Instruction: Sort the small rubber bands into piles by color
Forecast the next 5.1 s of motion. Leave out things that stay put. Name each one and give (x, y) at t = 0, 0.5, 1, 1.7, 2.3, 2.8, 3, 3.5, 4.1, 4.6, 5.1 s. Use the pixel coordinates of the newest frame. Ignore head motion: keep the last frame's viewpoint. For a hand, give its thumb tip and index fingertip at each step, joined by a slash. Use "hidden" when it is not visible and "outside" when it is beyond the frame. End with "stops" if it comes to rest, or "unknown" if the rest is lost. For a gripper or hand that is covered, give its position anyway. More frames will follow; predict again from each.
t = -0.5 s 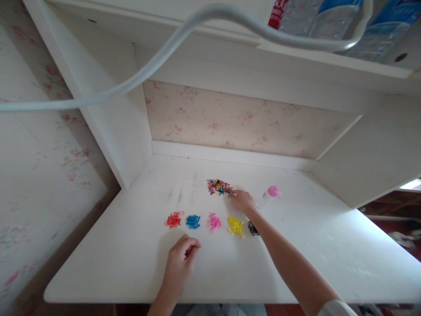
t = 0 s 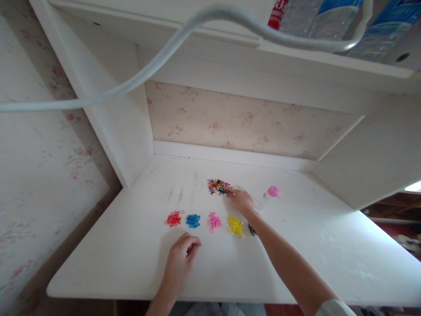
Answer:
black rubber band: hidden hidden hidden hidden (217, 192) (216, 195) (234, 199) (252, 218) hidden hidden hidden
left hand: (196, 244)/(201, 249) (197, 243)/(202, 247) (198, 242)/(202, 246) (201, 246)/(205, 250) (215, 199)/(214, 198) (216, 193)/(214, 195) (232, 199)/(229, 201) (251, 211)/(247, 216) (188, 234)/(187, 232) (182, 239)/(183, 236) (183, 240)/(185, 238)
right hand: (230, 197)/(232, 194) (228, 196)/(231, 193) (228, 193)/(226, 192) (255, 216)/(250, 218) (274, 227)/(268, 226) (272, 228)/(265, 228) (272, 227)/(264, 227) (272, 228)/(265, 228) (268, 226)/(262, 227) (228, 199)/(227, 200) (223, 193)/(224, 196)

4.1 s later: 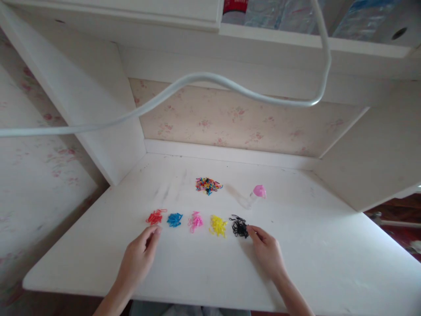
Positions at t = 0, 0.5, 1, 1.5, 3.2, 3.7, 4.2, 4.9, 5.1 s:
left hand: (160, 233)/(162, 231) (154, 238)/(158, 235) (155, 239)/(160, 237) (154, 239)/(160, 240) (159, 243)/(160, 241) (160, 245)/(163, 243) (163, 237)/(164, 237) (208, 194)/(205, 194) (209, 193)/(206, 194)
right hand: (249, 228)/(245, 229) (212, 198)/(212, 199) (208, 192)/(211, 194) (208, 192)/(208, 193) (281, 236)/(273, 228) unknown

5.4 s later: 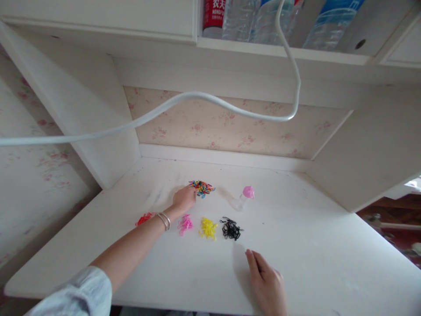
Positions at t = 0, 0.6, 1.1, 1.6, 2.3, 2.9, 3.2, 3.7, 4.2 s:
blue rubber band: hidden (203, 196) (203, 196) (203, 196) (203, 196) (200, 197) (175, 219) hidden hidden
left hand: (197, 192)/(196, 195) (195, 192)/(190, 194) (205, 202)/(201, 208) (202, 203)/(199, 211) (139, 237)/(137, 252) (138, 232)/(135, 249) stops
right hand: (249, 253)/(244, 258) (248, 254)/(244, 258) (247, 254)/(244, 259) (248, 254)/(244, 259) (207, 218)/(206, 221) (190, 197)/(192, 200) (165, 214)/(168, 218) (185, 196)/(190, 198) (191, 192)/(193, 196)

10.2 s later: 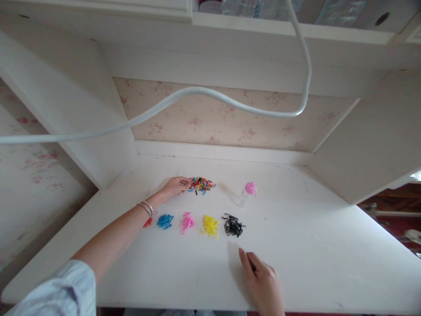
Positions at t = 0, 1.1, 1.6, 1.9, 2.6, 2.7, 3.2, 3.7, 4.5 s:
blue rubber band: hidden hidden (181, 193) (181, 193) (181, 193) (181, 193) (180, 193) (167, 213) hidden
red rubber band: hidden (189, 184) (187, 183) (176, 181) hidden hidden hidden hidden hidden
left hand: (192, 186)/(192, 182) (193, 186)/(190, 186) (191, 183)/(190, 184) (175, 182)/(176, 182) (127, 217)/(132, 213) (118, 229)/(123, 224) (112, 242)/(118, 238) (113, 243)/(120, 238) (140, 233)/(144, 229)
right hand: (241, 254)/(243, 269) (241, 253)/(243, 270) (241, 253)/(243, 269) (241, 254)/(244, 271) (237, 252)/(237, 266) (227, 244)/(228, 257) (175, 197)/(181, 193) (165, 212)/(165, 213) (243, 250)/(243, 251)

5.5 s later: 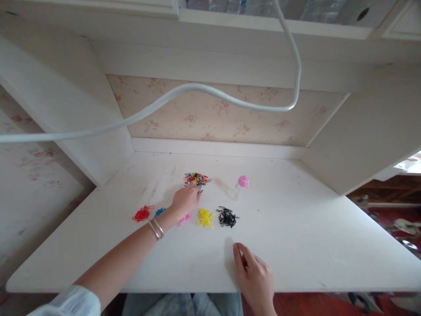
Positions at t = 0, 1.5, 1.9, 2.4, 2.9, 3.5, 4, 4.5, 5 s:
blue rubber band: hidden (201, 188) (204, 188) (169, 209) hidden hidden hidden hidden hidden
blue rubber band: hidden hidden hidden hidden hidden (184, 185) (187, 186) (166, 205) hidden
left hand: (200, 193)/(200, 196) (140, 236)/(147, 233) (139, 236)/(147, 230) (140, 236)/(148, 230) (142, 234)/(150, 229) (182, 190)/(184, 188) (187, 187)/(186, 188) (163, 207)/(163, 211) (153, 217)/(156, 217)
right hand: (237, 250)/(235, 247) (198, 190)/(201, 189) (201, 188)/(203, 191) (168, 210)/(171, 218) (178, 221)/(179, 231) (216, 242)/(214, 243) stops

